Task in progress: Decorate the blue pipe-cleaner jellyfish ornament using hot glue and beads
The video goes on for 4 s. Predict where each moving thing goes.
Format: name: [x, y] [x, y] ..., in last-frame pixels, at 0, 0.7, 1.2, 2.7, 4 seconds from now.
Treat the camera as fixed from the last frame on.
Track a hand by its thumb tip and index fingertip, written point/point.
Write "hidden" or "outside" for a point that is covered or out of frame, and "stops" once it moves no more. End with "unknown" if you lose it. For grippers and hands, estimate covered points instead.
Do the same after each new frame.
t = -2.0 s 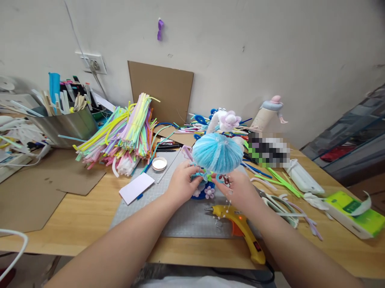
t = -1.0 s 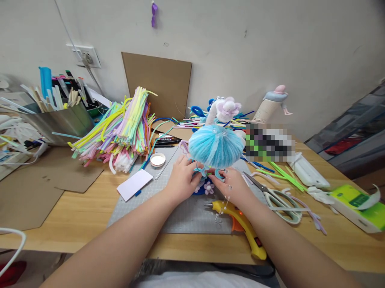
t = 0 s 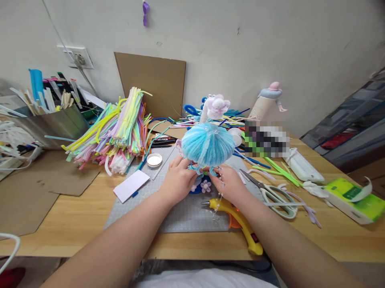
left hand: [199, 173]/[200, 173] [197, 174]/[199, 172] [196, 175]/[196, 165] stops

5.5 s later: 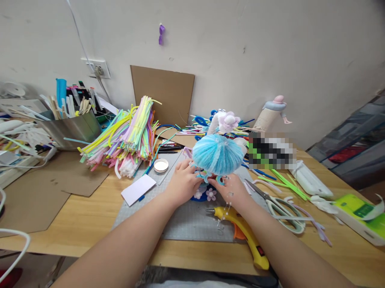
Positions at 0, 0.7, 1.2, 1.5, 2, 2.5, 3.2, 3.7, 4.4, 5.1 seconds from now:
left hand: [203, 179]/[206, 178] [204, 179]/[205, 178] [203, 179]/[206, 176] [204, 179]/[206, 176] [204, 179]/[206, 175] [204, 180]/[207, 176] [204, 179]/[200, 172] stops
right hand: [211, 179]/[210, 181] [214, 179]/[210, 180] [222, 173]/[220, 176] [216, 179]/[215, 181] [215, 182]/[215, 189] [214, 182]/[215, 191] [213, 183]/[212, 190] [214, 183]/[211, 189] [214, 182]/[217, 193] [213, 183]/[207, 183]

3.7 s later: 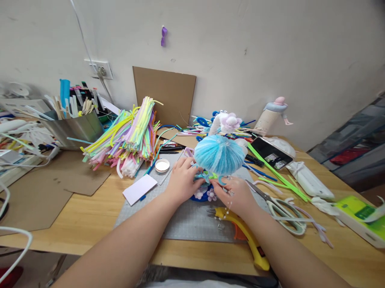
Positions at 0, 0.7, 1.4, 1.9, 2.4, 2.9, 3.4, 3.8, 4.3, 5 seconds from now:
left hand: [205, 179]/[201, 173] [205, 179]/[201, 173] [204, 179]/[200, 173] [204, 178]/[201, 173] [204, 178]/[200, 173] [200, 177]/[201, 173] [203, 177]/[201, 173] [203, 177]/[201, 173] [204, 177]/[201, 173] [192, 183]/[192, 177]
right hand: [215, 183]/[212, 189] [215, 182]/[218, 194] [214, 183]/[208, 183] [214, 185]/[205, 182] [214, 184]/[208, 183] [214, 184]/[212, 191] [215, 186]/[210, 188] [214, 187]/[208, 184] [214, 183]/[210, 182] [243, 179]/[244, 183]

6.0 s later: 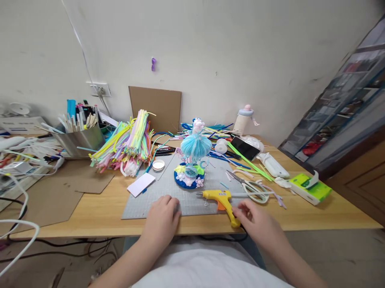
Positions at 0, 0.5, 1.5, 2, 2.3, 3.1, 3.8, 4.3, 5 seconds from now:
blue pipe-cleaner jellyfish ornament: [193, 157] [193, 157] [193, 157] [193, 157] [193, 157] [192, 156] [196, 150] [198, 151] [191, 155]
yellow hot glue gun: [224, 200] [197, 199] [72, 192] stops
left hand: [177, 211]/[179, 209] [200, 237]/[201, 231] [72, 201]/[66, 210] [151, 195]/[150, 183] [170, 212]/[173, 189] [179, 178]/[175, 167] [181, 180]/[177, 170] [177, 173]/[173, 164] [175, 171]/[173, 161]
right hand: [233, 208]/[239, 214] [205, 219]/[208, 219] [200, 219]/[192, 219] [157, 240]/[167, 202] unknown

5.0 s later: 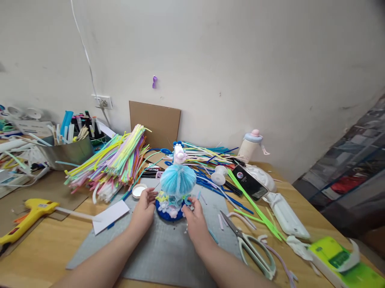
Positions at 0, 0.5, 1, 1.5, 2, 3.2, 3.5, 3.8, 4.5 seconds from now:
blue pipe-cleaner jellyfish ornament: [177, 187] [172, 187] [178, 183] [177, 185] [179, 183] [172, 187] [170, 186] [167, 187] [165, 189]
left hand: [155, 205]/[156, 191] [152, 204]/[155, 186] [149, 207]/[153, 191] [148, 209]/[156, 199] [147, 203]/[143, 186] [170, 207]/[174, 154] [171, 200]/[170, 150] [166, 190]/[170, 154] [162, 186]/[169, 154]
right hand: [184, 206]/[185, 197] [186, 205]/[188, 199] [194, 197]/[196, 191] [189, 203]/[185, 204] [194, 209]/[188, 205] [179, 206]/[193, 213] [187, 197]/[189, 204] [182, 194]/[185, 200] [173, 218]/[174, 219]

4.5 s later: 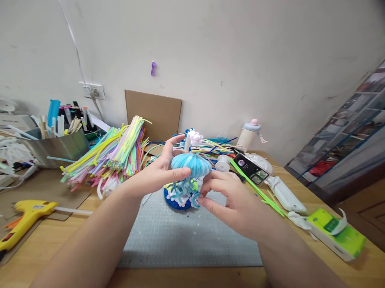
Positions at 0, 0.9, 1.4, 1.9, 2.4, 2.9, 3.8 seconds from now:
left hand: [192, 167]/[188, 138] [195, 169]/[184, 137] [195, 175]/[199, 153] [192, 178]/[198, 154] [192, 177]/[198, 154] [173, 155]/[172, 140] [188, 195]/[187, 194]
right hand: [201, 200]/[201, 201] [188, 211]/[184, 217] [197, 200]/[193, 205] [203, 150]/[201, 152] [195, 225]/[189, 233] [191, 226]/[178, 213] [197, 202]/[195, 206]

